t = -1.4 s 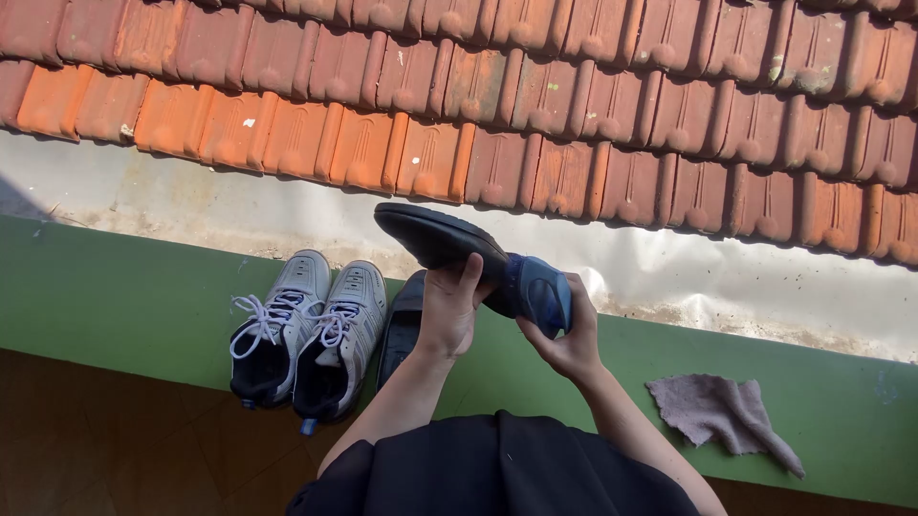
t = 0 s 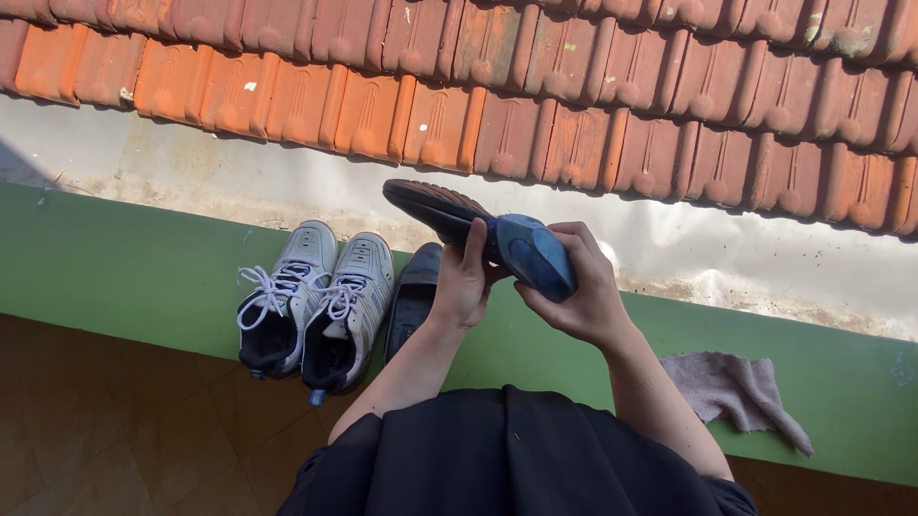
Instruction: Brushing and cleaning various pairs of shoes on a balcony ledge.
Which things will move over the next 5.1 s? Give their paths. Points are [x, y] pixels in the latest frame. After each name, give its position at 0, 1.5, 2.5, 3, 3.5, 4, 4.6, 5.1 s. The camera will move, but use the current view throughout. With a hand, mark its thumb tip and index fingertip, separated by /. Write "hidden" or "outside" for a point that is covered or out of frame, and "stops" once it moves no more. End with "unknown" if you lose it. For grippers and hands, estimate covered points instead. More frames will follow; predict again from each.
blue scrub brush: [534, 257] [557, 259] [550, 287] [622, 259] [550, 294] [576, 260] [535, 279] [541, 262]
black leather loafer: [449, 219] [442, 243] [480, 245] [504, 242] [528, 245] [525, 260] [501, 250] [491, 240]
left hand: [476, 223]/[499, 229] [478, 231]/[498, 229] [501, 246]/[526, 248] [516, 243]/[526, 232] [512, 237]/[534, 229] [500, 233]/[522, 227] [499, 245]/[501, 220] [476, 240]/[482, 220]
right hand: [522, 286]/[541, 237] [537, 282]/[568, 247] [532, 306]/[559, 266] [585, 279]/[623, 252] [533, 315]/[563, 276] [550, 279]/[586, 250] [515, 295]/[548, 265] [519, 284]/[551, 251]

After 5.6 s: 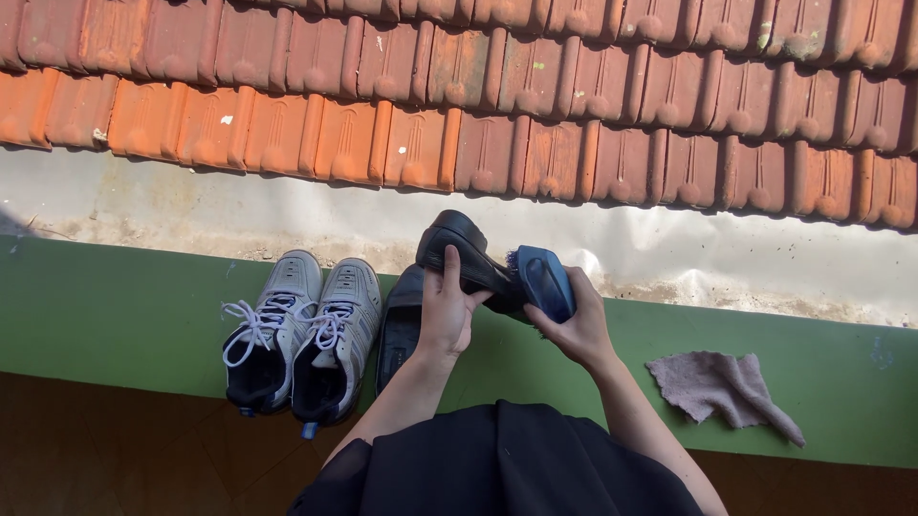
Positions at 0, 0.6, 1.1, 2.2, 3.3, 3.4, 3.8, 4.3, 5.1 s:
blue scrub brush: [542, 284] [548, 302] [587, 279] [583, 273] [584, 265] [584, 270] [562, 288] [579, 278] [596, 262]
black leather loafer: [472, 264] [472, 255] [488, 260] [495, 299] [471, 306] [471, 303] [477, 304] [491, 281] [509, 277]
left hand: [448, 251]/[459, 239] [429, 260]/[441, 243] [451, 254]/[489, 252] [519, 304]/[521, 319] [487, 280]/[530, 272] [485, 279]/[538, 273] [500, 282]/[551, 277] [494, 278]/[529, 253] [484, 278]/[523, 246]
right hand: [529, 308]/[549, 275] [532, 320]/[568, 274] [575, 296]/[588, 246] [563, 298]/[588, 262] [560, 285]/[591, 256] [556, 288]/[587, 258] [536, 310]/[568, 277] [557, 294]/[592, 271] [568, 278]/[606, 255]

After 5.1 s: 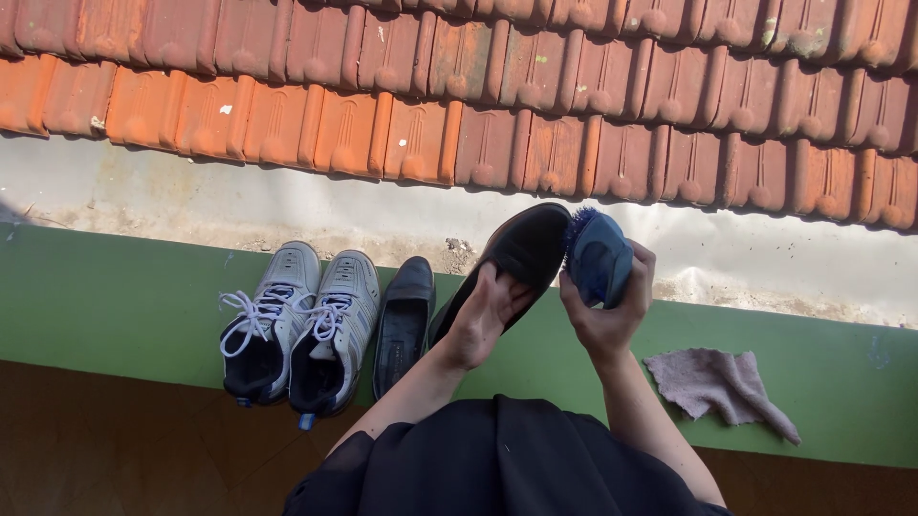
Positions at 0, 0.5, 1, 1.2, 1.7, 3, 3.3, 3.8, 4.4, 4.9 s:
blue scrub brush: [597, 257] [556, 277] [593, 255] [588, 258] [546, 282] [612, 246] [601, 259] [558, 296] [588, 261] [539, 311]
black leather loafer: [508, 269] [495, 280] [486, 289] [486, 289] [467, 304] [515, 277] [518, 268] [516, 259] [514, 265] [505, 261]
left hand: [483, 269]/[524, 238] [508, 298]/[535, 269] [550, 330]/[533, 261] [545, 334]/[537, 264] [549, 344]/[545, 279] [508, 277]/[539, 270] [509, 273]/[529, 264] [502, 260]/[524, 248] [504, 258]/[523, 254] [496, 256]/[511, 256]
right hand: [567, 272]/[607, 250] [538, 296]/[571, 262] [564, 271]/[606, 245] [565, 274]/[601, 248] [533, 306]/[553, 267] [580, 264]/[621, 245] [572, 272]/[611, 255] [536, 318]/[568, 287] [557, 281]/[591, 255] [522, 331]/[551, 298]

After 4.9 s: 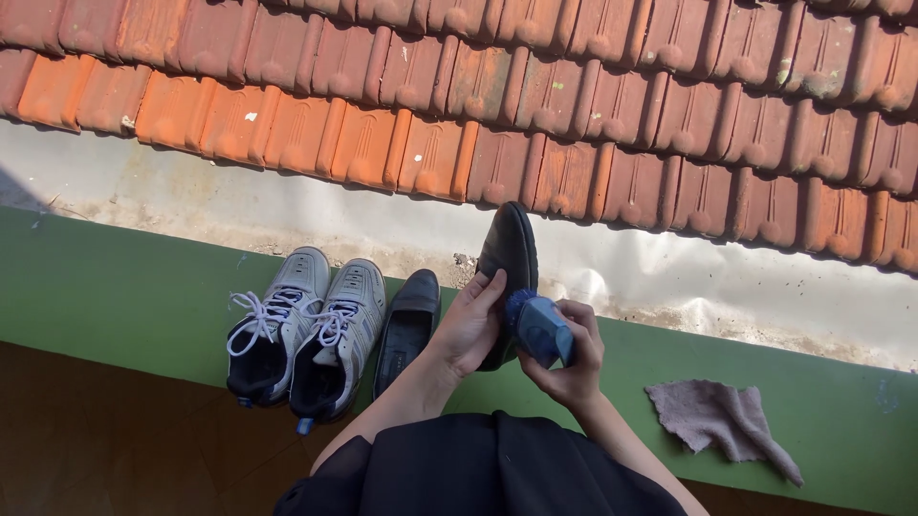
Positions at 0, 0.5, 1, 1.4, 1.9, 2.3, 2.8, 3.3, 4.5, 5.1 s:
blue scrub brush: [539, 328] [537, 312] [537, 312] [521, 341] [483, 412] outside outside outside outside outside
black leather loafer: [508, 277] [482, 259] [465, 253] [448, 273] [428, 314] [653, 418] outside hidden outside hidden
left hand: [499, 271]/[514, 272] [473, 261]/[488, 253] [453, 257]/[473, 247] [434, 277]/[459, 266] [410, 321]/[443, 314] [628, 394]/[673, 404] outside unknown
right hand: [521, 347]/[551, 316] [518, 331]/[546, 301] [515, 335]/[544, 297] [500, 365]/[529, 329] [459, 436]/[499, 376] outside/[669, 477] outside outside outside outside

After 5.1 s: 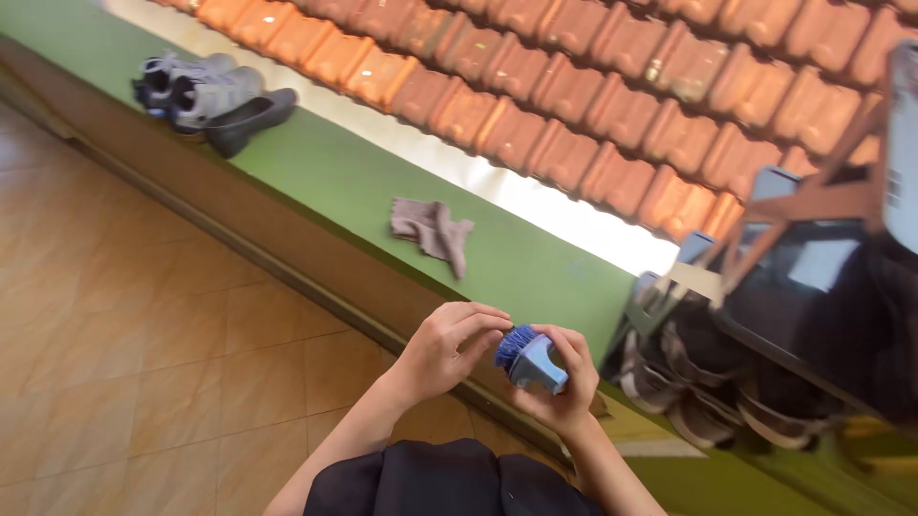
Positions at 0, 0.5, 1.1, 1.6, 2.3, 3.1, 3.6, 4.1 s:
blue scrub brush: [531, 358] [346, 222] [337, 123] [353, 119] [305, 42] [261, 27] [301, 2] [252, 27]
black leather loafer: [251, 122] [251, 122] [286, 101] [323, 131] [284, 106] [282, 88] [277, 87] [297, 107]
left hand: [497, 337]/[505, 326] [287, 244]/[290, 226] [266, 87]/[266, 86] [287, 76]/[320, 97] [251, 41]/[307, 68] [246, 53]/[298, 64] [260, 89]/[294, 47] [296, 106]/[311, 71]
right hand: [507, 372]/[554, 330] [336, 227]/[345, 205] [335, 115]/[339, 114] [347, 115]/[365, 115] [290, 55]/[311, 32] [261, 42]/[269, 6] [278, 19]/outside [254, 46]/[258, 7]

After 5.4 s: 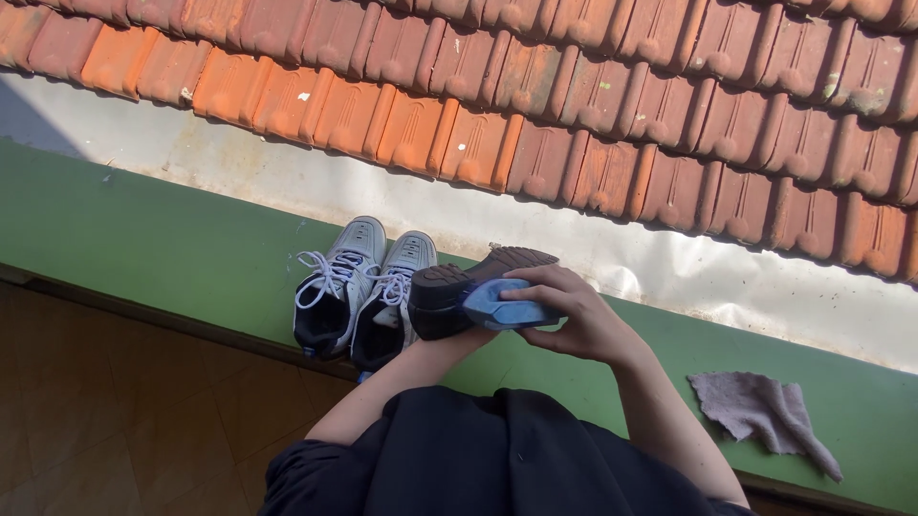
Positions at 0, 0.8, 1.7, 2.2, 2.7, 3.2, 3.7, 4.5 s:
blue scrub brush: [509, 304] [504, 321] [615, 257] [581, 274] [606, 254] [590, 273] [593, 262] [630, 229]
black leather loafer: [473, 290] [515, 282] [496, 299] [496, 304] [533, 276] [529, 283] stops
left hand: [512, 323]/[518, 302] [541, 325]/[547, 307] [560, 295]/[558, 271] [571, 314]/[559, 271] [489, 282]/[561, 254] [514, 296]/[565, 266] [518, 291]/[562, 258] [531, 303]/[563, 274]
right hand: [522, 331]/[501, 292] [532, 349]/[503, 311] [612, 296]/[606, 256] [585, 303]/[586, 261] [589, 283]/[609, 249] [578, 288]/[603, 254] [581, 283]/[606, 251] [594, 265]/[629, 237]

